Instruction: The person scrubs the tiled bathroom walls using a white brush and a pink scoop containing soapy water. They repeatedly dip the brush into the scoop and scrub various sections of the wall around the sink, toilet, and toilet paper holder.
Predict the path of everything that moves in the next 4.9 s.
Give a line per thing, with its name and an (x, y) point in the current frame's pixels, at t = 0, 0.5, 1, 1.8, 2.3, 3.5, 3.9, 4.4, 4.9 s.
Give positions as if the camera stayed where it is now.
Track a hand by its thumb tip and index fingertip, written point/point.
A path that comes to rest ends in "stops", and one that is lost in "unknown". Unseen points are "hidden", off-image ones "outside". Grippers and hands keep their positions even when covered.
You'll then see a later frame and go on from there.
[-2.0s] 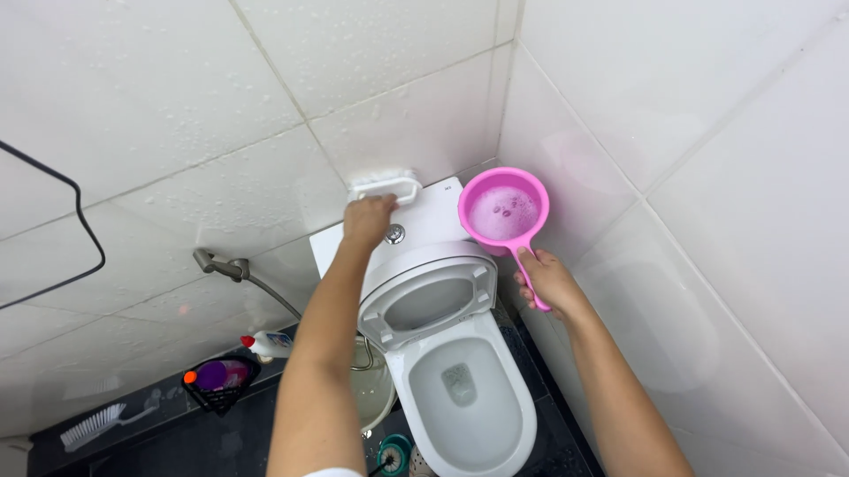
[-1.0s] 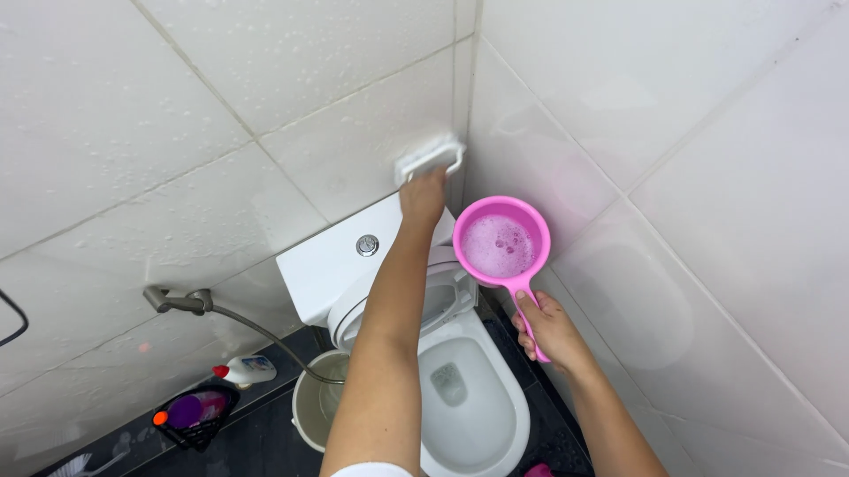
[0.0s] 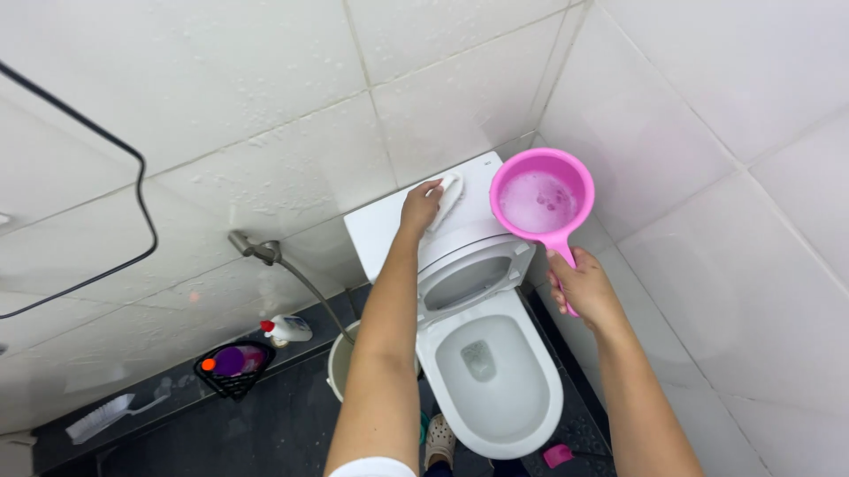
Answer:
white scrub brush: (446, 199) (452, 196) (458, 193) (414, 239) (523, 213) (705, 451) outside outside outside
pink plastic scoop: (543, 204) (540, 145) (506, 156) (535, 229) (579, 297) outside outside outside outside
left hand: (436, 183)/(437, 179) (499, 178)/(495, 175) (453, 192)/(453, 185) (399, 230)/(401, 221) (529, 222)/(532, 213) outside/(726, 475) outside/(831, 450) outside outside
right hand: (547, 250)/(553, 263) (546, 193)/(561, 202) (515, 204)/(531, 208) (534, 270)/(536, 282) (574, 335)/(570, 342) outside outside outside outside

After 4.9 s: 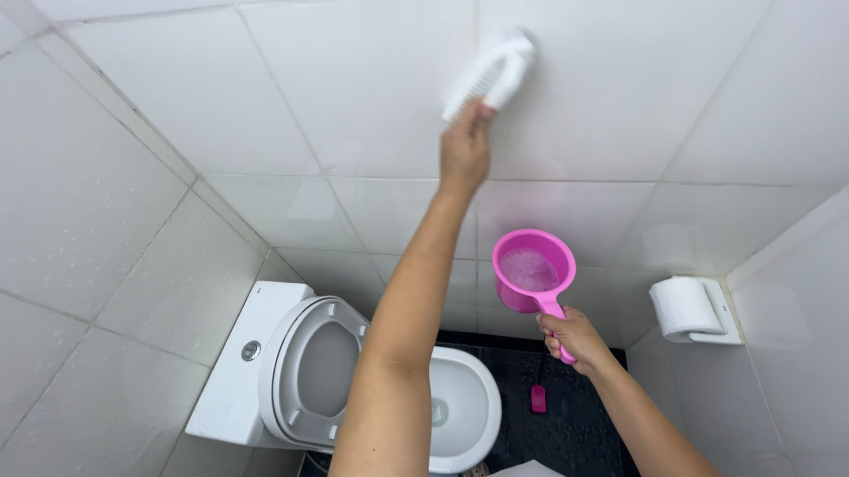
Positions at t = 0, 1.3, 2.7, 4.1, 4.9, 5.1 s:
white scrub brush: (491, 78) (708, 65) outside (367, 50) (375, 127) (411, 151)
pink plastic scoop: (535, 273) (629, 263) (740, 271) (500, 257) (472, 240) (476, 238)
left hand: (486, 106)/(491, 103) (695, 98)/(698, 92) outside (361, 72)/(379, 88) (389, 147)/(396, 152) (416, 171)/(420, 174)
right hand: (539, 317)/(544, 317) (632, 315)/(636, 316) (712, 318)/(717, 321) (518, 313)/(525, 312) (485, 290)/(494, 286) (486, 291)/(494, 286)

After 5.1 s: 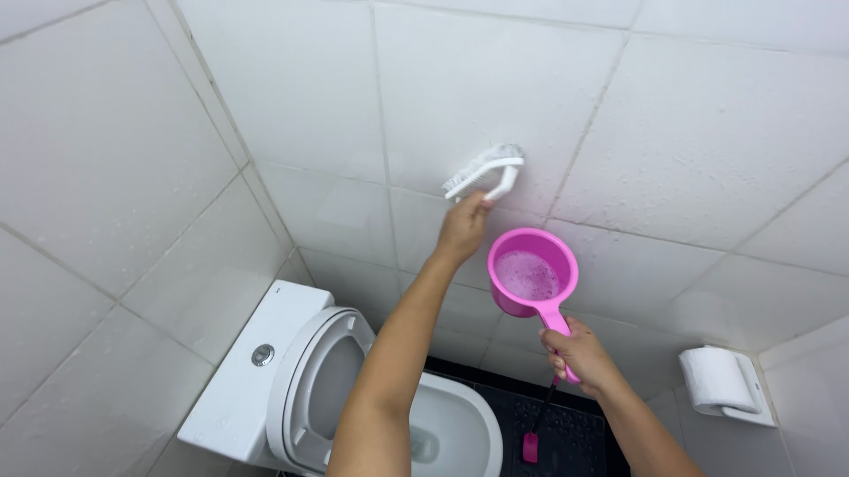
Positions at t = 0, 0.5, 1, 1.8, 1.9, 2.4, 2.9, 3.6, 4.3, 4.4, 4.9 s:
white scrub brush: (486, 175) (500, 210) (496, 251) (574, 146) (574, 119) (493, 119) (421, 160) (354, 62) (219, 46) (245, 102) (281, 98)
pink plastic scoop: (533, 274) (534, 275) (527, 292) (510, 294) (509, 284) (493, 273) (441, 253) (391, 231) (380, 216) (380, 218) (398, 236)
left hand: (489, 196)/(488, 199) (498, 226)/(495, 231) (501, 264)/(492, 263) (576, 177)/(568, 170) (555, 154)/(558, 143) (476, 144)/(479, 142) (414, 184)/(416, 177) (337, 88)/(345, 97) (201, 55)/(227, 67) (228, 112)/(250, 122) (273, 109)/(292, 112)
right hand: (540, 331)/(545, 327) (543, 328)/(549, 326) (548, 341)/(551, 337) (536, 338)/(535, 333) (538, 333)/(538, 328) (522, 320)/(522, 315) (467, 301)/(472, 299) (418, 277)/(424, 273) (409, 264)/(414, 260) (408, 263)/(415, 260) (425, 278)/(430, 275)

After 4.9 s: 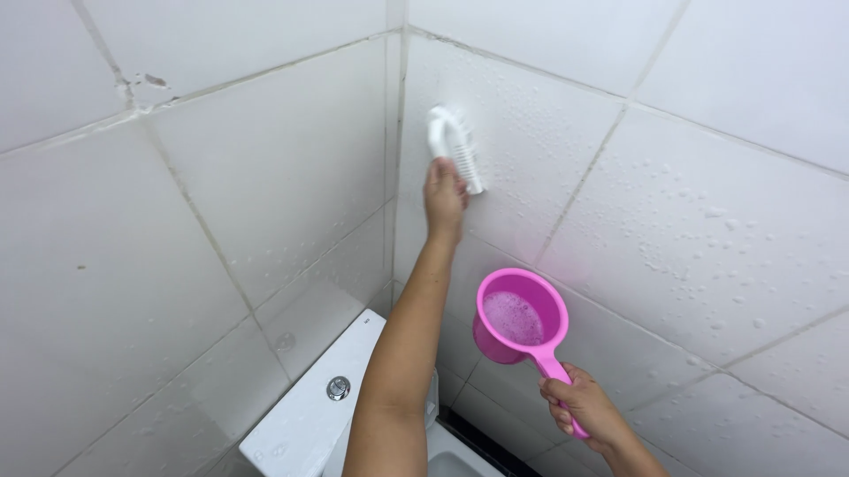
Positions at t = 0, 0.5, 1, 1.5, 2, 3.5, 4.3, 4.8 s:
white scrub brush: (454, 150) (423, 159) (438, 216) (487, 249) (422, 236) (483, 259) (593, 306) (624, 430)
pink plastic scoop: (521, 319) (541, 327) (579, 370) (567, 372) (539, 370) (561, 387) (657, 470) (642, 476)
left hand: (443, 159)/(458, 165) (427, 167)/(440, 178) (422, 223)/(434, 240) (475, 262)/(483, 266) (406, 248)/(420, 250) (457, 275)/(476, 285) (574, 319)/(589, 336) (624, 439)/(604, 422)
right hand: (543, 379)/(546, 375) (566, 398)/(568, 392) (599, 442)/(607, 428) (585, 446)/(590, 439) (560, 444)/(567, 441) (582, 462)/(584, 457) outside outside

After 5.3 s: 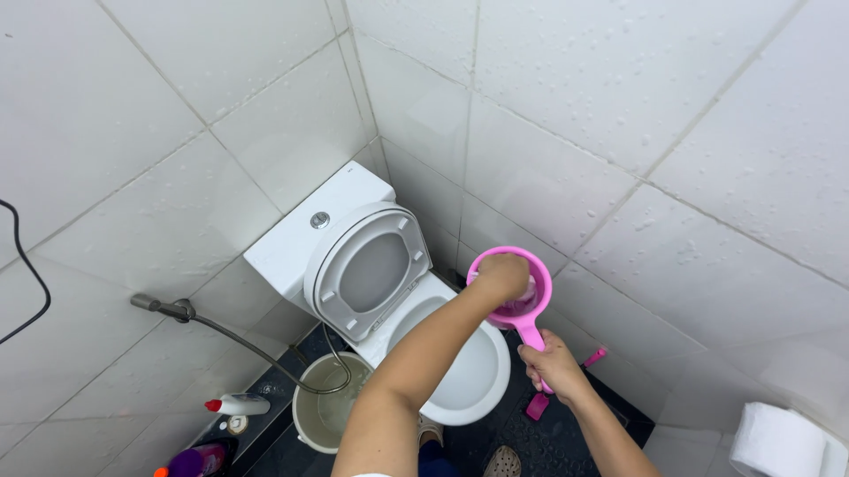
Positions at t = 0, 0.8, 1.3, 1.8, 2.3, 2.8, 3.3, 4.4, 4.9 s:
white scrub brush: (509, 284) (433, 137) (412, 132) (450, 167) (485, 207) (484, 189) (467, 141) (553, 262) (450, 193)
pink plastic scoop: (513, 293) (501, 241) (501, 244) (518, 268) (546, 300) (575, 318) (617, 336) (588, 325) (593, 331)
left hand: (518, 283)/(515, 280) (436, 134)/(432, 148) (413, 132)/(398, 137) (438, 168)/(427, 164) (486, 215)/(483, 218) (499, 195)/(484, 205) (476, 148)/(463, 158) (544, 271)/(541, 265) (452, 194)/(465, 204)
right hand: (520, 348)/(524, 340) (494, 295)/(500, 293) (493, 294)/(499, 293) (510, 317)/(516, 317) (540, 357)/(545, 355) (570, 384)/(574, 378) (606, 404)/(608, 395) (574, 383)/(578, 383) (568, 386)/(574, 388)

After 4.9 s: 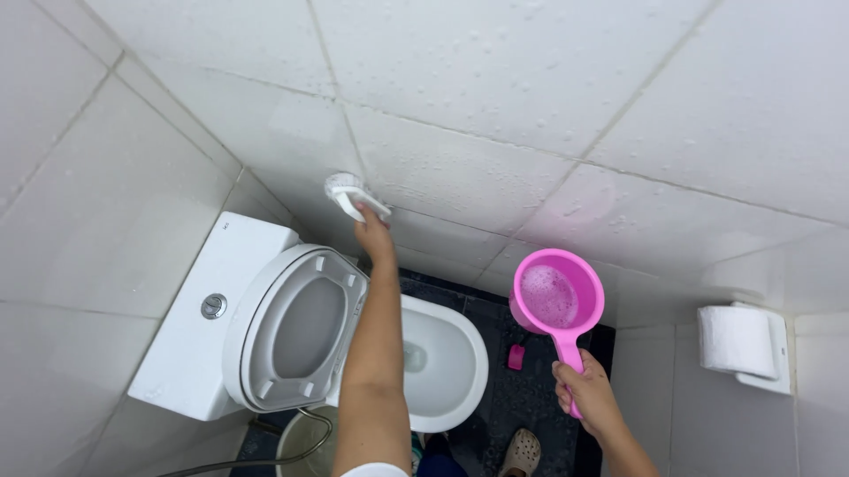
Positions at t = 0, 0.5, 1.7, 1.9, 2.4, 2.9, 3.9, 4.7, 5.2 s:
white scrub brush: (357, 199) (557, 211) (548, 266) (515, 243) (606, 253) (711, 216) (613, 273) (535, 262) (616, 364)
pink plastic scoop: (557, 297) (634, 336) (637, 341) (645, 343) (680, 345) (703, 357) (667, 367) (632, 376) (641, 386)
left hand: (360, 200)/(379, 204) (558, 230)/(561, 228) (549, 283)/(542, 279) (518, 268)/(508, 268) (629, 276)/(622, 262) (725, 254)/(698, 241) (619, 302)/(605, 296) (539, 278)/(530, 270) (629, 391)/(624, 386)
right hand: (554, 362)/(558, 359) (630, 408)/(631, 399) (625, 407)/(628, 401) (631, 409)/(632, 402) (658, 412)/(659, 404) (682, 424)/(686, 419) (646, 425)/(649, 422) (602, 435)/(605, 433) (608, 460)/(616, 442)

